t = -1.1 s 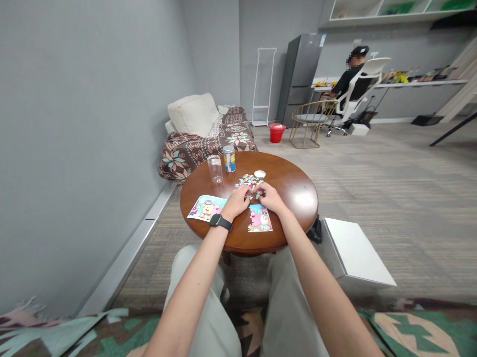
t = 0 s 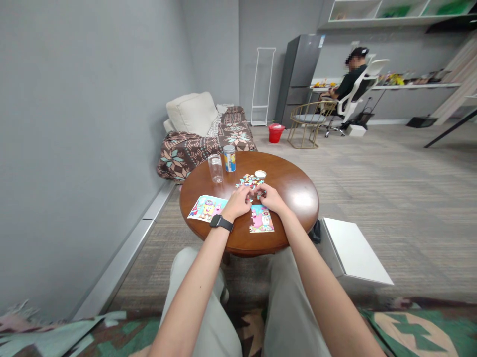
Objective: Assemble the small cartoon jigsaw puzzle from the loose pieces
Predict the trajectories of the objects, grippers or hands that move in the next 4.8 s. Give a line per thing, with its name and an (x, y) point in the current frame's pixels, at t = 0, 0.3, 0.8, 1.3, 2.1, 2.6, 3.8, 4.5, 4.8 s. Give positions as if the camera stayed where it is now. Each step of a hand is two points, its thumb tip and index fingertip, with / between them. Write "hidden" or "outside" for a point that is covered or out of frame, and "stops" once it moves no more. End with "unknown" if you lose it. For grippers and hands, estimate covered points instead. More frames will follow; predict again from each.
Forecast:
left hand: (247, 201)/(254, 198) (247, 199)/(253, 196) (246, 201)/(254, 198) (247, 199)/(253, 197) (240, 195)/(243, 198) (242, 196)/(248, 195) stops
right hand: (262, 200)/(254, 194) (263, 200)/(254, 194) (263, 200)/(254, 194) (262, 199)/(255, 193) (269, 192)/(263, 189) stops

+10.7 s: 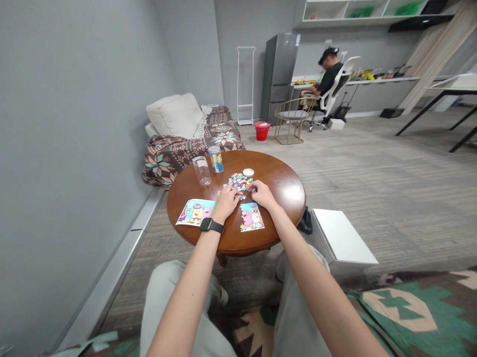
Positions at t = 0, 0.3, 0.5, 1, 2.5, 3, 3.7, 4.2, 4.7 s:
right hand: (253, 196)/(246, 191) (254, 195)/(247, 190) (252, 191)/(248, 187) (245, 189)/(248, 185) (254, 190)/(250, 185) (256, 188)/(253, 185) (260, 187)/(258, 185) stops

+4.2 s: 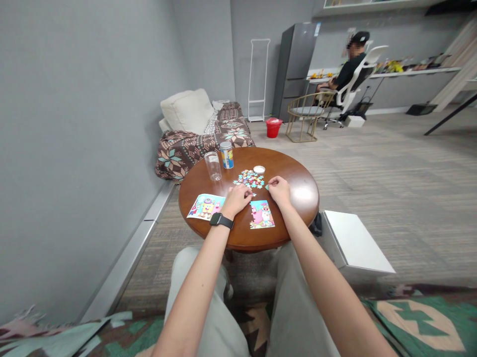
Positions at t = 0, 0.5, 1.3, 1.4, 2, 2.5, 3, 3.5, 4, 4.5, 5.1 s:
small pink and blue jigsaw piece: hidden hidden hidden hidden hidden hidden (238, 187) (238, 186) (247, 186) (248, 186) (251, 188)
small turquoise jigsaw piece: (267, 186) (267, 187) (268, 188) (269, 188) (268, 187) (268, 187) (267, 186) (268, 185) (257, 182) (254, 186) (253, 186)
left hand: (251, 196)/(252, 197) (251, 195)/(251, 197) (230, 189)/(232, 185) (230, 189)/(232, 185) (240, 192)/(241, 186) (239, 189)/(242, 185) (237, 190)/(240, 187) (237, 190)/(238, 188) (249, 188)/(247, 184) (247, 186)/(248, 185) (251, 190)/(254, 188)
right hand: (271, 187)/(268, 185) (272, 187)/(269, 185) (274, 188)/(270, 184) (274, 188)/(270, 185) (272, 186)/(268, 185) (272, 187)/(268, 186) (272, 187)/(267, 186) (272, 187)/(267, 186) (260, 186)/(256, 185) (253, 189)/(252, 189) (253, 188)/(251, 188)

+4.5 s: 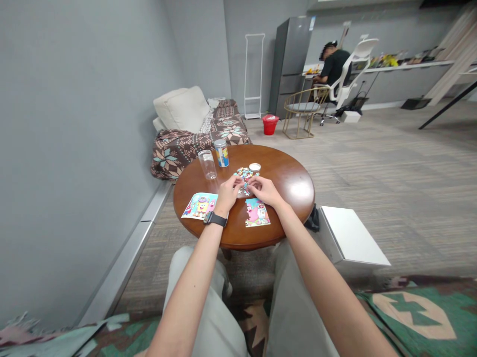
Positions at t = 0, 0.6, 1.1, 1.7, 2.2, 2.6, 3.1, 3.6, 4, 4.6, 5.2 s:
small pink and blue jigsaw piece: (243, 183) (246, 185) (248, 184) (247, 184) (243, 202) (245, 204) stops
left hand: (242, 184)/(243, 182) (247, 188)/(249, 185) (246, 187)/(248, 187) (246, 186)/(249, 184) (240, 203)/(243, 203) (242, 205)/(245, 206) (245, 206)/(247, 207) (245, 208)/(249, 207) (246, 208)/(249, 211) (246, 207)/(250, 210) (245, 208)/(248, 205)
right hand: (248, 186)/(247, 186) (248, 185)/(246, 185) (250, 183)/(249, 180) (248, 185)/(248, 182) (251, 184)/(249, 183) (252, 184)/(249, 184) (251, 187)/(248, 186) (250, 188)/(249, 189) (246, 190)/(254, 201) stops

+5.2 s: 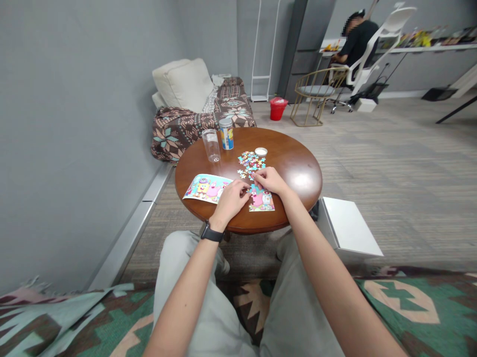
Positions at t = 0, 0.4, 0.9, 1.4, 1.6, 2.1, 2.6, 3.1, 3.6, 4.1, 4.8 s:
small turquoise jigsaw piece: (253, 176) (261, 167) (268, 165) (265, 166) (265, 166) (264, 166) (263, 166) (268, 174) (268, 174) (268, 174) hidden
left hand: (248, 193)/(251, 191) (248, 193)/(252, 193) (249, 194)/(252, 188) (249, 194)/(251, 188) (249, 194)/(251, 188) (249, 194)/(251, 188) (248, 194)/(250, 189) (248, 194)/(250, 189) (243, 191)/(248, 190) (233, 175)/(241, 173) (236, 178)/(239, 177)
right hand: (251, 175)/(257, 186) (259, 164)/(259, 179) (268, 163)/(263, 170) (267, 170)/(261, 166) (267, 170)/(262, 164) (269, 170)/(262, 165) (269, 172)/(263, 166) (274, 171)/(272, 164) (271, 172)/(267, 168) (269, 173)/(264, 168) (267, 176)/(259, 172)

